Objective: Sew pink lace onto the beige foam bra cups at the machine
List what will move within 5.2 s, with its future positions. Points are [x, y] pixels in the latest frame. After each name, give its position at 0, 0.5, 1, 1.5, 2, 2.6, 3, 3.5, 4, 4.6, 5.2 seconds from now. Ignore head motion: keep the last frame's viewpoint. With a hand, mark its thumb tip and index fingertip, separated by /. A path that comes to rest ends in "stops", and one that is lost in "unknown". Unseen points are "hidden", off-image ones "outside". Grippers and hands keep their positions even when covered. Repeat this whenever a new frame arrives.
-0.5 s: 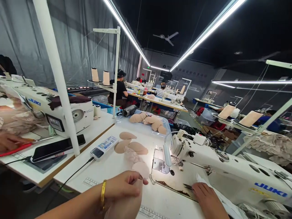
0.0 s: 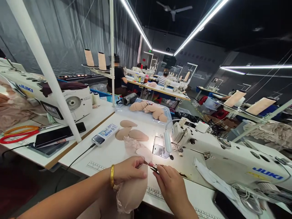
beige foam bra cup with pink lace: [131, 192] [117, 189] [110, 156] stops
beige foam bra cup with pink lace: [139, 152] [140, 154] [143, 162] [149, 185] [146, 203] [139, 207] [139, 206] [138, 207] [138, 207] [143, 204] [144, 198]
metal thread snips: [154, 168] [161, 172] [169, 171] [160, 177] [165, 191] [156, 191] [155, 190] [155, 190] [153, 188] [167, 198] [159, 189]
left hand: [150, 176]/[152, 168] [134, 173]/[140, 164] [145, 153]/[149, 147] [149, 184]/[151, 177] [151, 183]/[147, 189] [149, 185]/[146, 191] [150, 187]/[146, 192] [149, 186]/[146, 191] [149, 189]/[147, 194] [148, 186]/[148, 191] [148, 183]/[148, 188]
right hand: [157, 171]/[156, 169] [163, 175]/[163, 174] [169, 174]/[166, 169] [153, 173]/[151, 178] [157, 186]/[153, 193] [156, 195]/[154, 183] [156, 194]/[154, 182] [155, 195]/[154, 183] [156, 196]/[153, 182] [157, 190]/[157, 201] [158, 192]/[156, 184]

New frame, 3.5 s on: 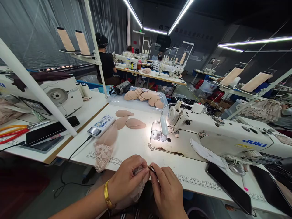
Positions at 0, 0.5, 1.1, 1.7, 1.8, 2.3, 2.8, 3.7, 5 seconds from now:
beige foam bra cup with pink lace: [138, 186] [138, 186] [143, 183] [143, 178] [143, 178] [143, 180] [146, 175] [145, 181] [147, 172]
metal thread snips: [153, 170] [151, 169] [165, 175] [157, 169] [157, 169] [154, 168] [168, 171] [162, 173] [154, 161]
left hand: [147, 167]/[145, 172] [148, 170]/[146, 175] [146, 168]/[147, 171] [146, 165]/[146, 169] [146, 166]/[147, 170] [148, 166]/[148, 172] [143, 158]/[145, 160] [148, 170]/[141, 181] [150, 163]/[153, 167]
right hand: [154, 174]/[152, 164] [155, 174]/[151, 164] [155, 170]/[156, 179] [156, 171]/[154, 165] [156, 171]/[153, 165] [156, 171]/[152, 165] [160, 166]/[163, 177] [155, 168]/[153, 172] [158, 166]/[155, 157]

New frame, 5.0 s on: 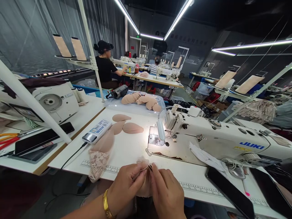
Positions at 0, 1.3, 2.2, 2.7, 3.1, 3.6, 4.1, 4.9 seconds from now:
metal thread snips: [151, 168] [153, 170] [164, 174] [155, 172] [153, 171] [153, 171] [159, 173] [153, 170]
left hand: [146, 171]/[150, 175] [146, 166]/[151, 168] [145, 166]/[146, 174] [144, 165]/[149, 169] [144, 166]/[150, 168] [145, 167]/[150, 169] [145, 168]/[149, 173] [144, 164]/[148, 167]
right hand: [156, 174]/[152, 165] [153, 173]/[152, 165] [155, 170]/[156, 175] [154, 173]/[152, 165] [153, 173]/[152, 165] [154, 172]/[152, 164] [152, 171]/[152, 169] [154, 172]/[152, 163]

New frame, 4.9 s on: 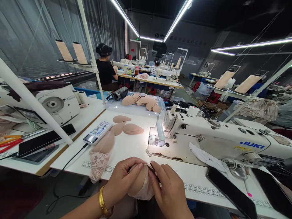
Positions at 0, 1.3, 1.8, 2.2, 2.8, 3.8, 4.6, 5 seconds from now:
beige foam bra cup with pink lace: [141, 182] [141, 182] [141, 182] [141, 182] [142, 175] [140, 183] [141, 194] [139, 196]
metal thread snips: [153, 170] [151, 170] [152, 170] [149, 168] [165, 172] [158, 188] [157, 174] [148, 171]
left hand: [143, 164]/[148, 167] [145, 165]/[148, 167] [145, 165]/[148, 167] [146, 166]/[148, 169] [141, 160]/[141, 166] [143, 165]/[139, 157] [148, 167]/[146, 174] [148, 170]/[145, 181]
right hand: [153, 172]/[151, 163] [154, 171]/[151, 163] [154, 172]/[151, 163] [154, 173]/[150, 163] [156, 167]/[162, 177] [157, 183]/[152, 173] [157, 174]/[155, 159] [152, 176]/[144, 164]

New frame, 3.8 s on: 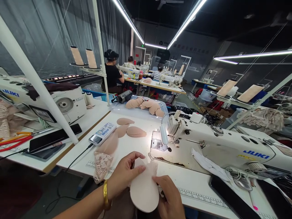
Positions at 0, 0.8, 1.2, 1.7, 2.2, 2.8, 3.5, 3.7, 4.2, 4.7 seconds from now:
beige foam bra cup with pink lace: [144, 186] [145, 196] [143, 198] [141, 201] [140, 203] [140, 202] [140, 201] [141, 202] [140, 201] [146, 191]
metal thread snips: [162, 192] [161, 177] [152, 174] [156, 172] [154, 180] [170, 177] [156, 181] [157, 181] [158, 177] [178, 171]
left hand: [147, 167]/[143, 159] [152, 169]/[149, 176] [152, 172]/[148, 183] [151, 176]/[141, 184] [150, 179]/[148, 186] [150, 178]/[142, 186] [150, 174]/[146, 186] [151, 174]/[146, 186] [149, 176]/[141, 185] [150, 163]/[148, 174]
right hand: [160, 186]/[156, 176] [160, 178]/[159, 162] [156, 179]/[149, 166] [162, 180]/[155, 168] [155, 182]/[149, 171] [163, 177]/[158, 166] [155, 181]/[151, 170] [155, 182]/[150, 171] [159, 181]/[151, 168] [153, 190]/[156, 169]

